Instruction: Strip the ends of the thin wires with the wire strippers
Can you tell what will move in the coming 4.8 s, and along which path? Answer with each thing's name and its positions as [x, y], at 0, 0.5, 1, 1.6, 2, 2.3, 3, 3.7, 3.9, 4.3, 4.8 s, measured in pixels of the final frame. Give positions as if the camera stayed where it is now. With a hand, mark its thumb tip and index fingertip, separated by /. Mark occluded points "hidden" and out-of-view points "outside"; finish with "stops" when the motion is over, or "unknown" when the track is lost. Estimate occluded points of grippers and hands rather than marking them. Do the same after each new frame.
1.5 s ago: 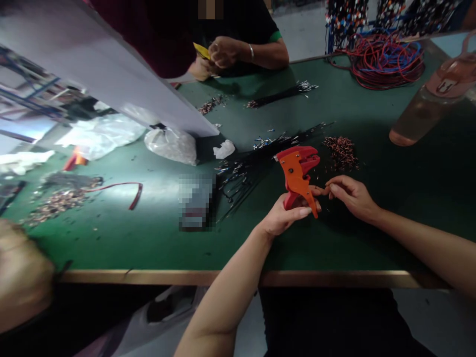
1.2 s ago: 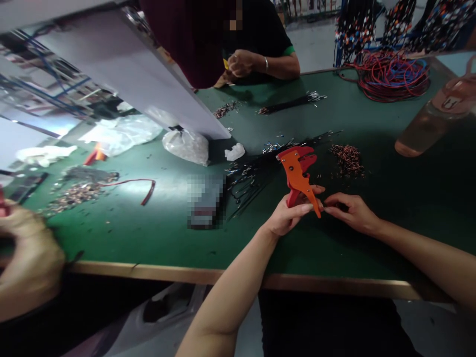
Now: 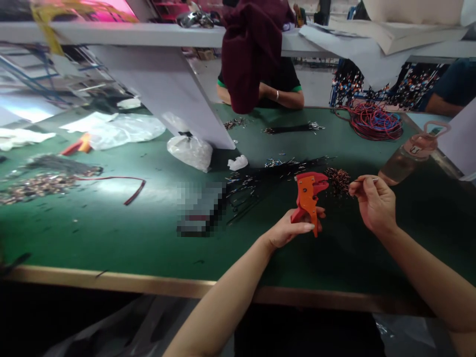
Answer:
thin black wire: [350, 182] [338, 188] stops
left hand: [313, 230]/[323, 212] [313, 232]/[323, 214] [314, 232]/[325, 215] [315, 231]/[324, 216] [315, 231]/[323, 217] [316, 231]/[324, 218] [317, 230]/[321, 220] [318, 229]/[320, 220] [319, 228]/[319, 222] [322, 225]/[314, 227] [318, 222]/[315, 219]
right hand: [364, 175]/[357, 180] [354, 181]/[348, 187] [353, 182]/[349, 187] [349, 183]/[347, 187] [351, 183]/[351, 186] [349, 183]/[349, 187] [347, 184]/[348, 189] stops

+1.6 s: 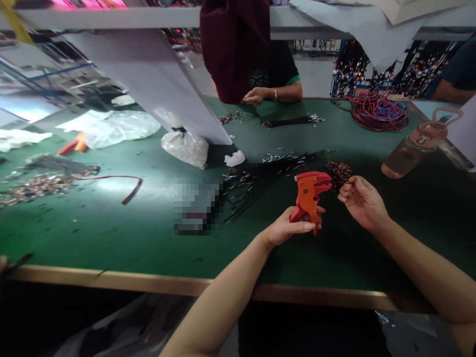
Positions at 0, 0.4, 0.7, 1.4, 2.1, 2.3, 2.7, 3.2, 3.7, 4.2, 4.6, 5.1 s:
orange and red wire stripper: [309, 195] [309, 196] [310, 196] [309, 197] [309, 196] [309, 197] [308, 196] [301, 190] [300, 190] [286, 181] [299, 187] [313, 197]
thin black wire: [338, 183] [339, 184] [340, 185] [340, 186] [340, 186] [340, 186] [341, 187] [340, 183] [341, 182] [323, 204] [326, 202] [326, 207]
left hand: [314, 229]/[324, 213] [314, 228]/[323, 213] [315, 229]/[324, 214] [317, 227]/[321, 216] [317, 226]/[320, 217] [318, 226]/[319, 219] [321, 222]/[313, 224] [317, 219]/[314, 215] [312, 222]/[317, 206] [305, 211]/[311, 198] [307, 219]/[320, 207] [316, 232]/[327, 222]
right hand: [351, 177]/[348, 182] [352, 177]/[352, 180] [351, 178]/[351, 182] [349, 178]/[349, 184] [347, 177]/[350, 183] [347, 178]/[349, 183] [348, 178]/[349, 183] [347, 180]/[346, 184] [349, 176]/[349, 182] [326, 208]/[318, 209] [336, 196]/[325, 197] [326, 197]/[324, 203]

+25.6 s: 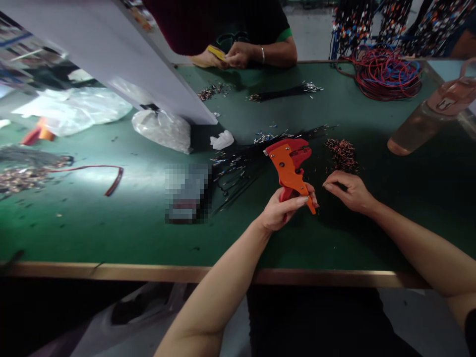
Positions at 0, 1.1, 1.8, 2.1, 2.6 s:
orange and red wire stripper: [289, 168] [297, 173] [248, 151] [249, 152] [280, 165]
left hand: [308, 201]/[312, 192] [313, 207]/[316, 197] [282, 173]/[278, 163] [282, 173]/[278, 164] [301, 198]/[308, 183]
right hand: [323, 186]/[323, 191] [347, 156]/[346, 164] [319, 192]/[314, 177] [308, 190]/[303, 186] [313, 184]/[306, 188]

